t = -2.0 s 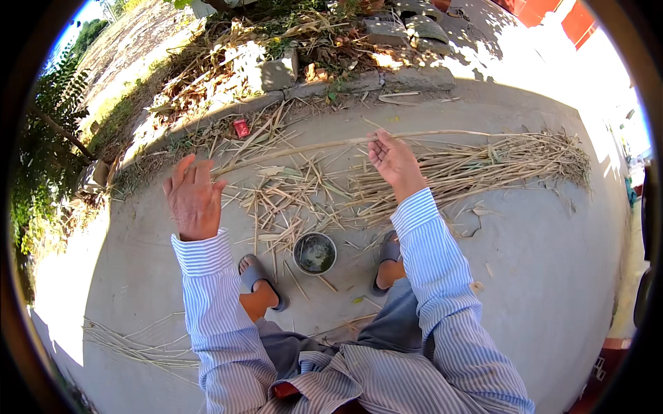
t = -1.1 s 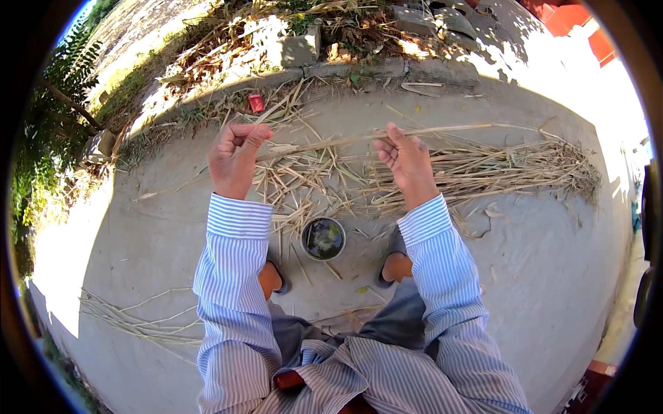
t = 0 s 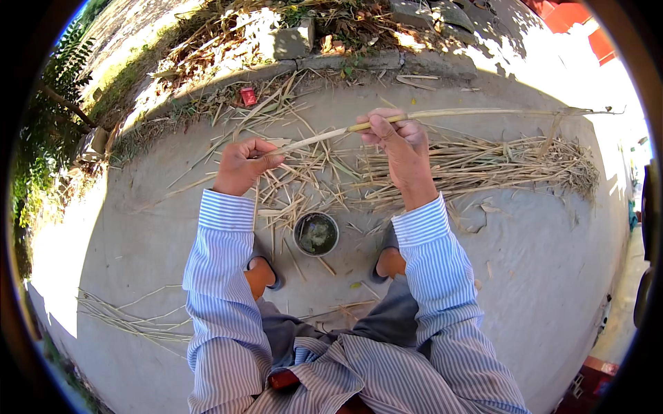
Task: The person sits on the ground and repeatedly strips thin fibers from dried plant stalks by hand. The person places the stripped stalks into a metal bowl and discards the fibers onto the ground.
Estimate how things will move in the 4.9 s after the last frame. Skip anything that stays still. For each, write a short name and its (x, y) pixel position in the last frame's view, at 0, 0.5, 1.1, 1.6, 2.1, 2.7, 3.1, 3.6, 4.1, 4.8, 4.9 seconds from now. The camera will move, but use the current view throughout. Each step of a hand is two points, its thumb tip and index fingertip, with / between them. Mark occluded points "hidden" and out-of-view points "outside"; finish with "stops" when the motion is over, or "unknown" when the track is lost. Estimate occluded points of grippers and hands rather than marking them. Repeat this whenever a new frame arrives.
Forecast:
long dried reed stalk: (357, 127) (371, 124) (363, 126) (360, 127) (356, 125) (333, 129) (330, 132) (338, 134) (342, 140) (345, 129) (341, 131)
left hand: (279, 157)/(276, 152) (317, 149)/(310, 140) (296, 141)/(295, 142) (293, 133)/(292, 136) (282, 158)/(273, 154) (292, 149)/(284, 140) (294, 152)/(285, 146) (306, 154)/(298, 147) (306, 145)/(296, 139) (303, 155)/(298, 147) (297, 157)/(294, 153)
right hand: (378, 118)/(370, 114) (354, 126)/(352, 121) (346, 124)/(342, 121) (349, 125)/(343, 122) (391, 108)/(386, 106) (396, 105)/(389, 106) (390, 109)/(386, 116) (376, 111)/(374, 122) (353, 125)/(352, 131) (377, 112)/(371, 115) (395, 107)/(389, 108)

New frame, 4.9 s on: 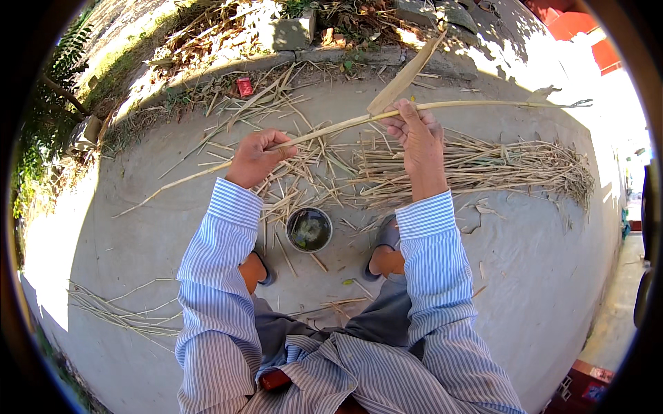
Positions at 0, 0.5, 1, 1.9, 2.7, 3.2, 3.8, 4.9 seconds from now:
long dried reed stalk: (342, 125) (332, 137) (328, 118) (299, 131) (341, 129) (317, 133) (303, 125) (275, 155)
left hand: (294, 150)/(291, 145) (220, 132)/(208, 130) (250, 152)/(243, 144) (292, 137)/(286, 137) (315, 115)/(312, 114) (291, 135)/(292, 135) (300, 135)/(290, 128) (296, 153)/(288, 145)
right hand: (400, 103)/(392, 104) (398, 110)/(391, 110) (395, 102)/(390, 104) (409, 119)/(401, 106) (393, 113)/(382, 116) (399, 102)/(390, 107) (365, 107)/(358, 111) (345, 116)/(337, 119)

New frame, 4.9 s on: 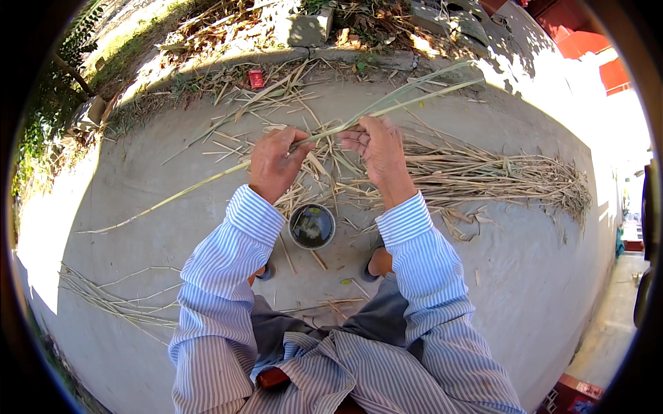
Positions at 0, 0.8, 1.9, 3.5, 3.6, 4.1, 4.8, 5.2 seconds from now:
long dried reed stalk: (290, 148) (277, 143) (262, 131) (226, 172) (211, 186) (258, 152) (232, 187) (247, 172)
left hand: (311, 149)/(303, 140) (282, 149)/(279, 145) (271, 131)/(265, 129) (309, 131)/(308, 126) (305, 149)/(304, 143) (274, 115)/(273, 119) (329, 141)/(329, 143) (330, 141)/(323, 138)
right hand: (364, 116)/(355, 118) (381, 111)/(374, 118) (395, 107)/(387, 111) (392, 120)/(383, 115) (400, 118)/(391, 112) (401, 114)/(392, 106) (386, 110)/(379, 107) (381, 108)/(378, 113)

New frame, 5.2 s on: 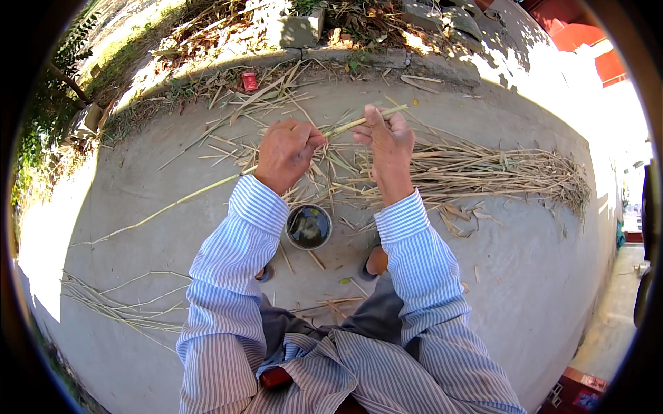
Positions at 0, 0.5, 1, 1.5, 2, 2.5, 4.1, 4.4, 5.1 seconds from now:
long dried reed stalk: (240, 174) (205, 186) (133, 232) (126, 286) hidden hidden hidden hidden hidden
long dried reed stalk: hidden hidden hidden hidden hidden (427, 202) (399, 126) (369, 134) (340, 134)
left hand: (321, 141)/(315, 137) (265, 159)/(262, 155) (175, 205)/(171, 197) (146, 317)/(143, 316) (175, 225)/(174, 214) (309, 230)/(311, 221) (263, 143)/(250, 141) (262, 130)/(259, 126) (280, 153)/(275, 147)
right hand: (371, 106)/(369, 111) (392, 99)/(399, 101) (330, 154)/(337, 132) (322, 183)/(324, 160) (443, 177)/(441, 171) (416, 202)/(417, 207) (471, 132)/(462, 131) (418, 125)/(415, 131) (396, 120)/(388, 120)

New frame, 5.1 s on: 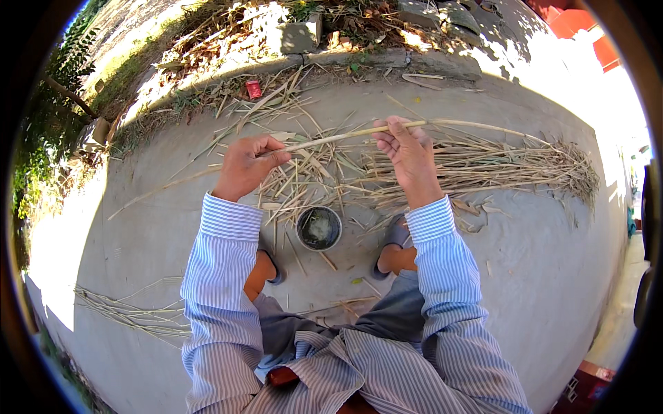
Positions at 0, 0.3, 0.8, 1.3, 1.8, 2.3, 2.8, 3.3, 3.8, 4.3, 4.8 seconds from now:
long dried reed stalk: (342, 136) (336, 139) (309, 133) (348, 133) (346, 126) (336, 137) (326, 143) (327, 138) (318, 140) (321, 131) (357, 124)
left hand: (286, 157)/(281, 151) (263, 132)/(261, 134) (233, 124)/(222, 121) (310, 149)/(301, 139) (270, 151)/(263, 146) (284, 154)/(283, 158) (304, 155)/(298, 144) (298, 152)/(298, 139) (232, 121)/(215, 119) (269, 125)/(265, 123) (272, 145)/(262, 141)
right hand: (396, 119)/(388, 119) (389, 121)/(380, 118) (381, 117)/(374, 116) (352, 124)/(347, 124) (415, 114)/(408, 114) (406, 121)/(398, 116) (402, 123)/(394, 123) (399, 114)/(390, 122) (405, 111)/(399, 120) stops

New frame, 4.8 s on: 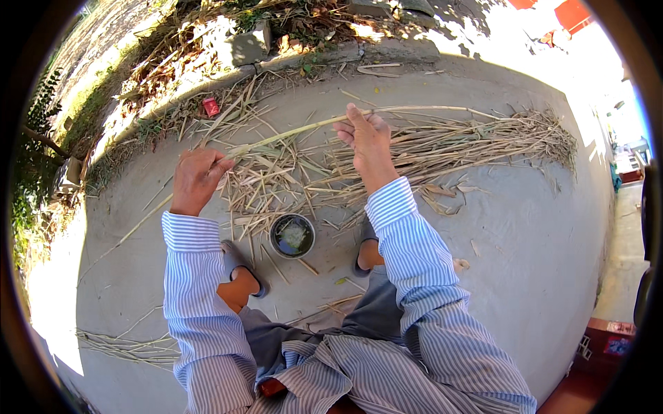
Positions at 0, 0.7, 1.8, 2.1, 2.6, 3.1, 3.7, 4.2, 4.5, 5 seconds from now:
long dried reed stalk: (306, 127) (311, 125) (298, 129) (312, 124) (297, 135) (287, 136) (291, 135) (286, 139) (289, 140) (274, 140)
left hand: (225, 163)/(216, 161) (223, 167)/(217, 162) (226, 141)/(207, 132) (221, 165)/(213, 162) (240, 160)/(234, 152) (186, 144)/(172, 143) (266, 156)/(259, 144) (265, 155)/(262, 151) (234, 140)/(230, 138) (239, 167)/(236, 163)
right hand: (357, 104)/(353, 114) (362, 105)/(355, 106) (349, 106)/(344, 113) (353, 106)/(346, 110) (342, 109)/(339, 110) (348, 109)/(345, 110) (316, 115)/(311, 117) (319, 118)/(315, 117) (322, 120)/(318, 118) (335, 111)/(331, 108)

